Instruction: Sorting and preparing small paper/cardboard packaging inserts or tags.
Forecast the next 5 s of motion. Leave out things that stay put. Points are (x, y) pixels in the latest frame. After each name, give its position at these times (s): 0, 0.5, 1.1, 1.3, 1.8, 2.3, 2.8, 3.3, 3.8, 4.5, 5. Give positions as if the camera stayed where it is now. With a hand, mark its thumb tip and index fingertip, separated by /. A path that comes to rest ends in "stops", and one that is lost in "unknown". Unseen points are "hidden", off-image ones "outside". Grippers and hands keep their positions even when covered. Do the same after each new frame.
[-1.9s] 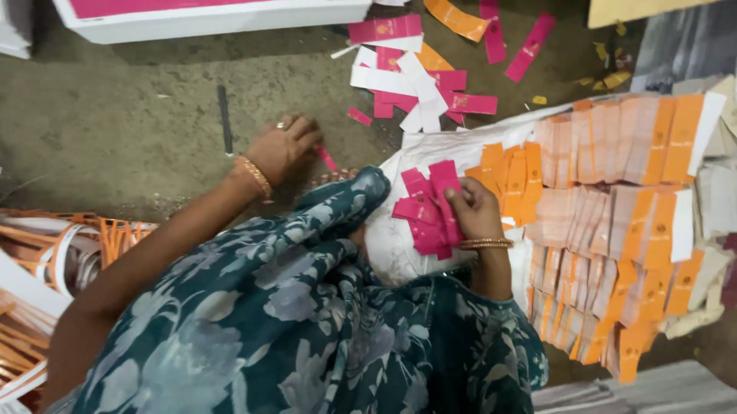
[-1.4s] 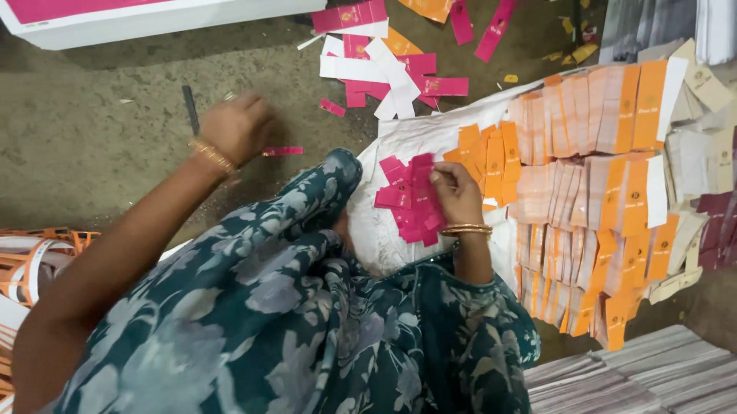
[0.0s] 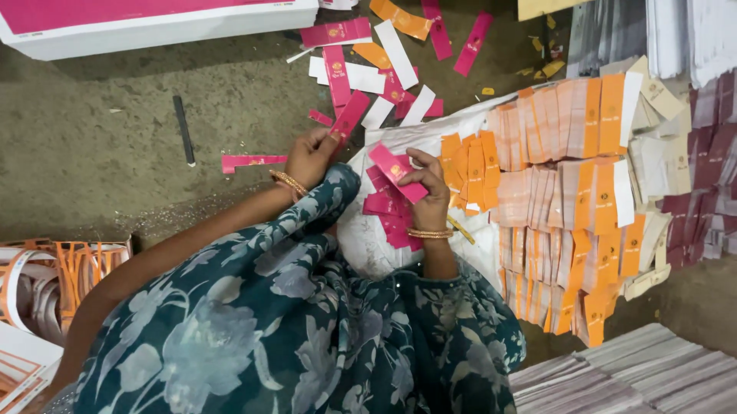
left hand: (337, 136)/(343, 144) (385, 216)/(379, 223) (387, 125)/(372, 111) (379, 124)/(369, 110) (362, 166)/(356, 157) (379, 232)/(389, 224) (392, 208)/(386, 175) (391, 192)/(408, 164) (382, 175)/(387, 166) (385, 201)/(389, 190) (365, 225)/(383, 194)
right hand: (396, 182)/(399, 181) (442, 228)/(416, 213) (420, 117)/(438, 85) (412, 125)/(436, 86) (418, 123)/(431, 115) (423, 184)/(429, 187) (424, 220)/(429, 220) (419, 222)/(429, 219) (437, 224)/(443, 217) (425, 208)/(439, 193) (373, 226)/(392, 203)

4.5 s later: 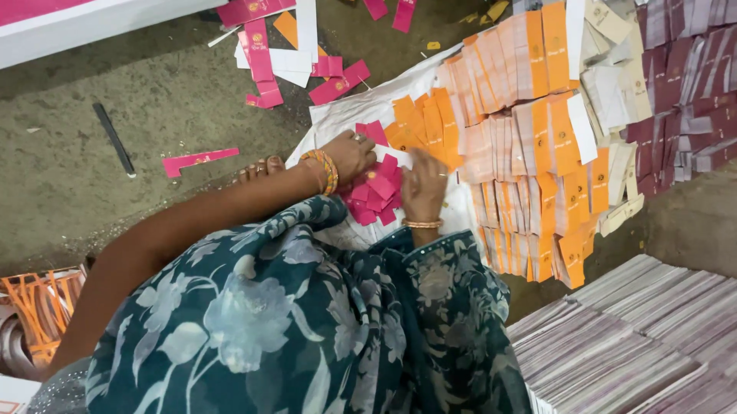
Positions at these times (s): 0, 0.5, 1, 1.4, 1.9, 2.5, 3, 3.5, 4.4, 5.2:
bunch of pink tags: hidden hidden hidden hidden hidden hidden (304, 85) (303, 93) (304, 116) (311, 81)
left hand: (365, 170)/(367, 159) (350, 198)/(362, 163) (347, 167)/(343, 162) (340, 167)/(331, 163) (298, 85)/(293, 49) (308, 87)/(303, 72) (306, 105)/(305, 107) (303, 115)/(310, 106) (313, 97)/(324, 104) (318, 75)/(312, 70)
right hand: (405, 168)/(416, 149) (357, 196)/(371, 168) (379, 181)/(382, 176) (377, 189)/(381, 181) (357, 102)/(362, 84) (350, 86)/(353, 77) (351, 122)/(361, 96) (363, 127)/(350, 126) (335, 127)/(338, 118) (368, 92)/(367, 77)

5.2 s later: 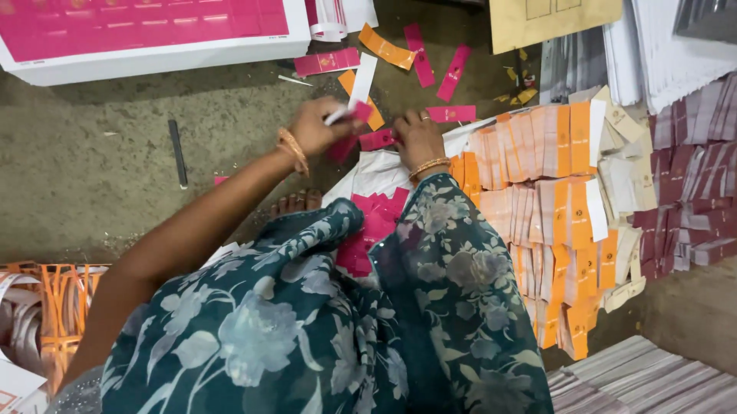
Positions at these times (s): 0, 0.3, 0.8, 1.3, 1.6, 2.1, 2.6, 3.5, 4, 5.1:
bunch of pink tags: (349, 129) (330, 133) (321, 143) (292, 142) (287, 143) (307, 139) (282, 141) (267, 135) (274, 137) (300, 127)
pink tag: (419, 55) (419, 55) (419, 55) (419, 55) (419, 55) (419, 55) (419, 55) (419, 55) (417, 54) (337, 115)
pink tag with gold logo: (454, 72) (454, 72) (454, 72) (454, 72) (454, 72) (454, 72) (454, 72) (443, 35) (416, 79) (342, 133)
pink tag: (378, 139) (394, 121) (441, 99) (440, 96) (434, 99) (327, 166) hidden hidden hidden hidden
left hand: (356, 125)/(351, 120) (340, 117)/(341, 122) (327, 125)/(335, 126) (308, 128)/(315, 123) (302, 129)/(308, 124) (322, 122)/(328, 130) (293, 115)/(304, 121) (276, 107)/(286, 113) (283, 109)/(294, 116) (320, 109)/(326, 111)
right hand: (396, 143)/(398, 131) (403, 140)/(407, 121) (379, 134)/(382, 128) (432, 103)/(459, 110) (430, 101)/(438, 101) (328, 144)/(327, 138) (449, 112)/(449, 95) (429, 43)/(448, 41) (410, 66)/(421, 62) (334, 122)/(338, 109)

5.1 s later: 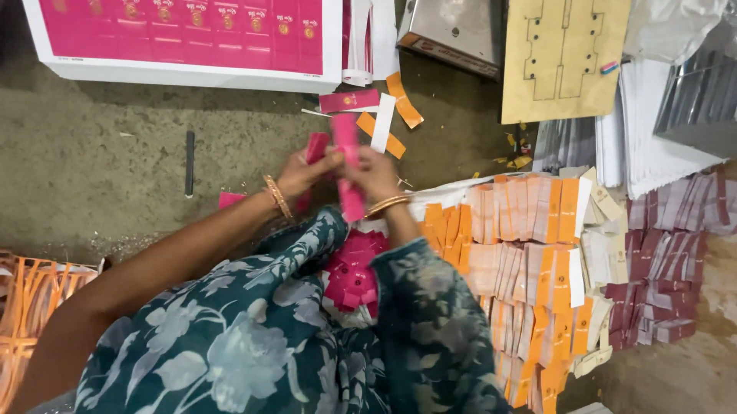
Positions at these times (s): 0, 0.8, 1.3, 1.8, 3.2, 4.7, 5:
bunch of pink tags: (312, 168) (277, 157) (295, 174) (318, 198) (286, 166) (359, 130) (373, 181)
flat orange tag: (381, 136) (381, 136) (381, 136) (381, 136) (393, 118) (476, 248) hidden
white-backed orange tag: (382, 123) (382, 123) (382, 123) (382, 123) (390, 113) (477, 248) hidden
pink tag with gold logo: (349, 101) (349, 101) (349, 101) (349, 101) (349, 101) (373, 124) (390, 182)
white-backed pink tag: (364, 112) (364, 112) (364, 112) (364, 112) (364, 112) (383, 128) (405, 181)
left hand: (334, 155)/(338, 156) (286, 140)/(299, 135) (304, 140)/(317, 152) (333, 201)/(341, 202) (307, 160)/(313, 157) (365, 137)/(358, 136) (387, 194)/(383, 195)
right hand: (344, 167)/(349, 156) (416, 122)/(421, 113) (480, 234)/(482, 226) (405, 185)/(421, 175) (405, 144)/(406, 127) (477, 253)/(482, 251) (467, 252)/(474, 244)

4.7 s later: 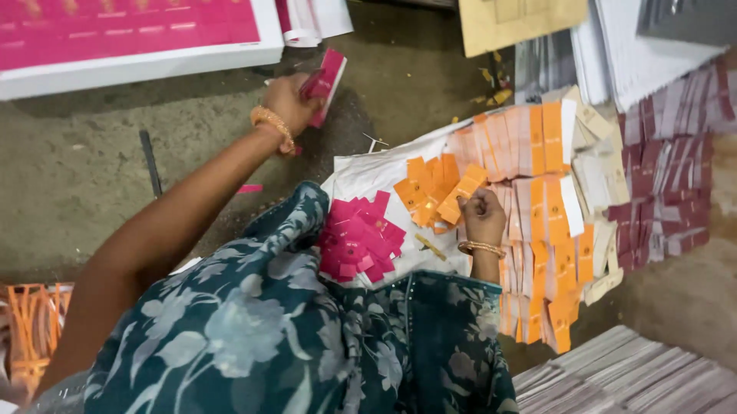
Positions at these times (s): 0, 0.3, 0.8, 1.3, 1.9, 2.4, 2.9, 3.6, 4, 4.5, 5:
bunch of pink tags: (313, 92) (332, 142) (351, 185) (345, 180) (344, 181) (339, 179) (335, 180) (321, 175) (322, 184) (374, 195) (377, 222)
pink tag with gold logo: (327, 83) (351, 139) (363, 194) (361, 184) (360, 185) (353, 183) (338, 182) hidden hidden hidden hidden
white-backed pink tag: (336, 84) (364, 134) (375, 193) (397, 210) (442, 168) (439, 160) (440, 155) (448, 158) (324, 194) hidden hidden
left hand: (321, 98)/(313, 99) (350, 152)/(347, 155) (359, 199)/(352, 205) (355, 190)/(353, 192) (354, 191)/(350, 191) (351, 191)/(350, 195) (341, 188)/(349, 190) (334, 176)/(343, 170) (337, 174)/(344, 179) (329, 184)/(329, 172) (259, 299)/(281, 249)
right hand: (464, 199)/(469, 196) (453, 199)/(459, 190) (389, 209)/(387, 204) (398, 215)/(404, 214) (408, 204)/(413, 199) (426, 176)/(447, 162) (425, 171)/(453, 162) (450, 166)/(447, 164) (338, 199)/(346, 185) (379, 215)/(379, 209) (372, 223)/(382, 208)

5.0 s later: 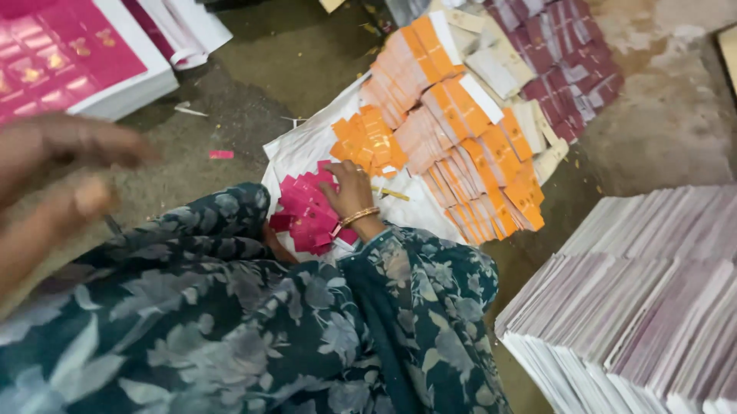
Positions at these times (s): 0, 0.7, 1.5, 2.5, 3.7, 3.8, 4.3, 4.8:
bundle of white and pink paper offcuts: (179, 29) (179, 29) (179, 29) (179, 29) (100, 44) (85, 49) (164, 124) (192, 126)
left hand: (131, 203)/(152, 163) (134, 285)/(128, 244) (226, 153)/(229, 138) (202, 228)/(192, 200) (189, 169)/(185, 162) (150, 135)/(173, 150) (150, 153)/(122, 146) (175, 162)/(154, 148)
right hand: (321, 184)/(326, 167) (264, 137)/(261, 122) (280, 86)/(294, 74) (217, 75)/(215, 58) (179, 136)/(166, 118) (156, 151)/(143, 139) (164, 232)/(157, 227) (225, 124)/(235, 115)

